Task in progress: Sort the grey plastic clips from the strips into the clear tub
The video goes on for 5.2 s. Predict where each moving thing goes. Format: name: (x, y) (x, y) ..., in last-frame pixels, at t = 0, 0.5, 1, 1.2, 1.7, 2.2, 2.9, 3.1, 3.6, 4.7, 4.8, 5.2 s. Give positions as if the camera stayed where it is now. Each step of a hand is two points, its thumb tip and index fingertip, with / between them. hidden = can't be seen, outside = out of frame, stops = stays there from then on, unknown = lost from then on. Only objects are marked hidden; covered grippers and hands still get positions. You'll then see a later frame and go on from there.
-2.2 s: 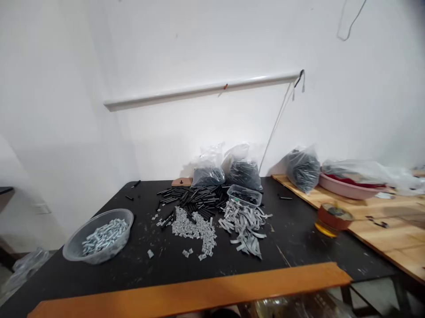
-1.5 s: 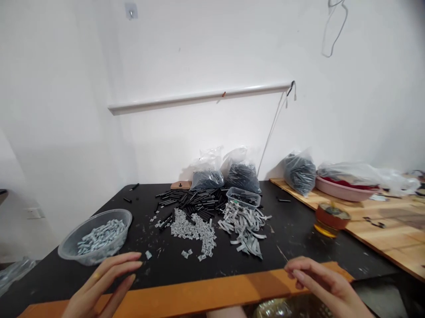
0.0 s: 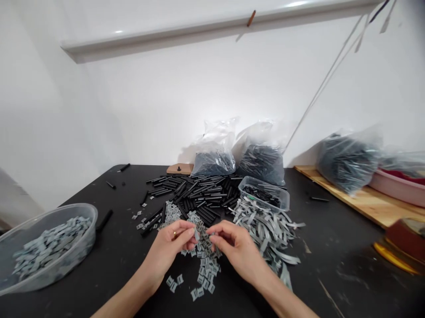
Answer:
small grey plastic clip: (197, 235) (166, 222) hidden hidden hidden hidden hidden hidden hidden hidden hidden hidden
small grey plastic clip: (170, 282) (170, 282) (170, 282) (177, 274) (195, 255) (210, 237) (209, 249) (208, 250) (209, 249) (208, 253) stops
grey strip: hidden hidden hidden (218, 236) (217, 236) (217, 239) (212, 249) (209, 251) (216, 250) (214, 258) stops
left hand: (194, 228)/(196, 229) (169, 225)/(170, 217) unknown
right hand: (214, 235)/(208, 234) (223, 231)/(214, 231) (220, 236)/(215, 232) (219, 236)/(217, 235) (220, 238)/(217, 232) (220, 242)/(216, 232) (216, 256)/(215, 234) (214, 258)/(213, 236) (220, 246)/(213, 244) (218, 261)/(214, 258) (218, 261)/(214, 258) (216, 259)/(215, 251)

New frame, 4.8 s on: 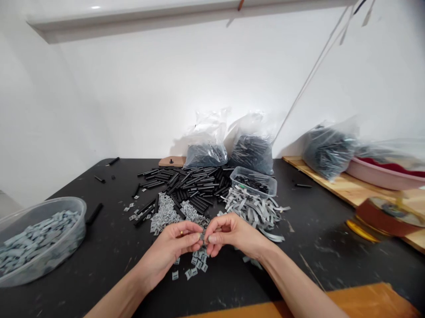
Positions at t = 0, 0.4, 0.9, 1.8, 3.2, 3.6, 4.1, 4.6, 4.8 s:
small grey plastic clip: (202, 236) (202, 236) (202, 235) (204, 237) (201, 240) (202, 232) (202, 231) (202, 229) (201, 227)
grey strip: (207, 238) (206, 237) (205, 236) (205, 238) (202, 240) (196, 228) (199, 228) (202, 227) (202, 225)
left hand: (201, 235)/(203, 232) (201, 234)/(204, 231) (201, 234)/(203, 231) (204, 236)/(206, 236) (203, 236)/(200, 234) (193, 223)/(197, 218) (201, 228)/(201, 230) (199, 228)/(199, 229) (187, 219)/(188, 218)
right hand: (210, 240)/(206, 239) (208, 239)/(208, 234) (208, 239)/(206, 237) (207, 239)/(207, 237) (205, 240)/(202, 241) (208, 235)/(207, 239) (204, 235)/(202, 237) (205, 229)/(203, 221) (211, 216)/(211, 214)

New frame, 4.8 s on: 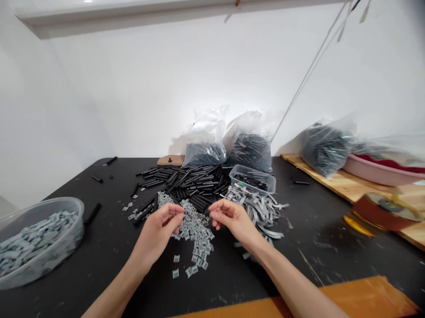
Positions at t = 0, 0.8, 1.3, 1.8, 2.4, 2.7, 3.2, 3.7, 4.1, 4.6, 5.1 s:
small grey plastic clip: (201, 224) (199, 215) (201, 225) (201, 228) (201, 225) (202, 225) (202, 226) (203, 229) (202, 231) (202, 232) (201, 227)
grey strip: (202, 222) (204, 213) (205, 222) (202, 228) (201, 225) (200, 225) (199, 226) (199, 228) (199, 231) (199, 231) (201, 226)
left hand: (187, 217)/(187, 217) (200, 218)/(199, 215) (198, 223)/(196, 220) (200, 226)/(196, 220) (201, 227)/(199, 224) (202, 227)/(202, 224) (203, 228)/(204, 223) (203, 229)/(205, 228) (204, 232)/(207, 232) (204, 233)/(207, 233) (201, 228)/(198, 226)
right hand: (211, 214)/(210, 212) (204, 219)/(204, 215) (207, 224)/(206, 225) (204, 228)/(206, 225) (201, 229)/(205, 222) (203, 228)/(206, 220) (203, 229)/(206, 220) (205, 230)/(206, 220) (204, 233)/(209, 224) (207, 235)/(213, 225) (205, 231)/(201, 223)

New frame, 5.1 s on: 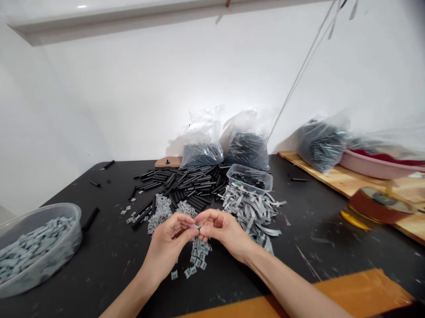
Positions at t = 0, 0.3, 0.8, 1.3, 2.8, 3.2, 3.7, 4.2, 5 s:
small grey plastic clip: (175, 260) (175, 260) (175, 260) (175, 260) (196, 227) (198, 229) (199, 227) (198, 229) (197, 233)
grey strip: hidden hidden hidden hidden (204, 224) (202, 228) (200, 226) (195, 229) (199, 232)
left hand: (197, 228)/(194, 227) (198, 228)/(196, 229) (192, 225)/(193, 230) (128, 233)/(130, 221) (196, 226)/(199, 222) (196, 225)/(199, 222) (197, 226)/(199, 222) (199, 226)/(201, 223) (197, 231)/(200, 228)
right hand: (201, 231)/(198, 224) (199, 228)/(198, 228) (200, 229)/(204, 230) (224, 221)/(220, 220) (212, 229)/(206, 220) (209, 233)/(204, 221) (205, 227)/(207, 217) (201, 230)/(205, 215) (207, 235)/(201, 235)

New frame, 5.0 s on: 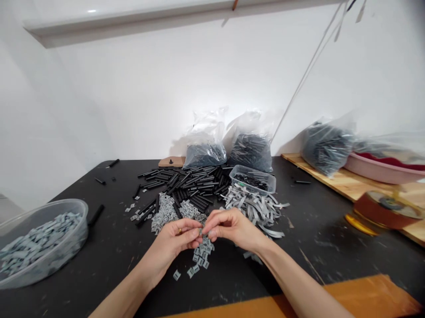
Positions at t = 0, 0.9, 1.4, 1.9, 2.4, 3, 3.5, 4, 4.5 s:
grey strip: (203, 231) (205, 238) (206, 237) (206, 237) (200, 232) (193, 227) (197, 230) (201, 232) (201, 230)
right hand: (211, 234)/(204, 234) (209, 241)/(206, 238) (209, 237)/(208, 235) (206, 237)/(207, 236) (205, 236)/(205, 241) (206, 228)/(208, 231) (204, 234)/(201, 233) (205, 234)/(204, 234) (202, 237)/(204, 226)

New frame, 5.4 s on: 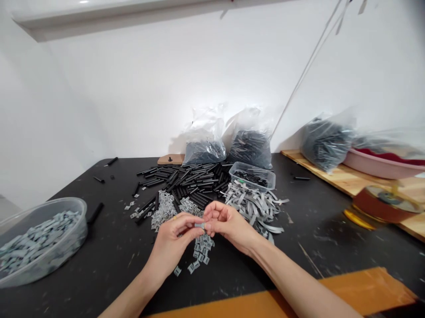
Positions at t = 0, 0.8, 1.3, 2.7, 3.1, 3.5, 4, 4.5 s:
small grey plastic clip: (177, 271) (177, 271) (177, 271) (177, 271) (191, 242) (200, 221) (202, 228) (204, 232)
grey strip: hidden hidden hidden hidden (218, 212) (207, 219) (206, 229) (205, 233)
right hand: (205, 228)/(206, 217) (203, 228)/(207, 219) (203, 227)/(199, 220) (237, 222)/(226, 222) (221, 216)/(222, 217) (210, 223)/(210, 223) (207, 230)/(208, 233) (208, 234)/(209, 237)

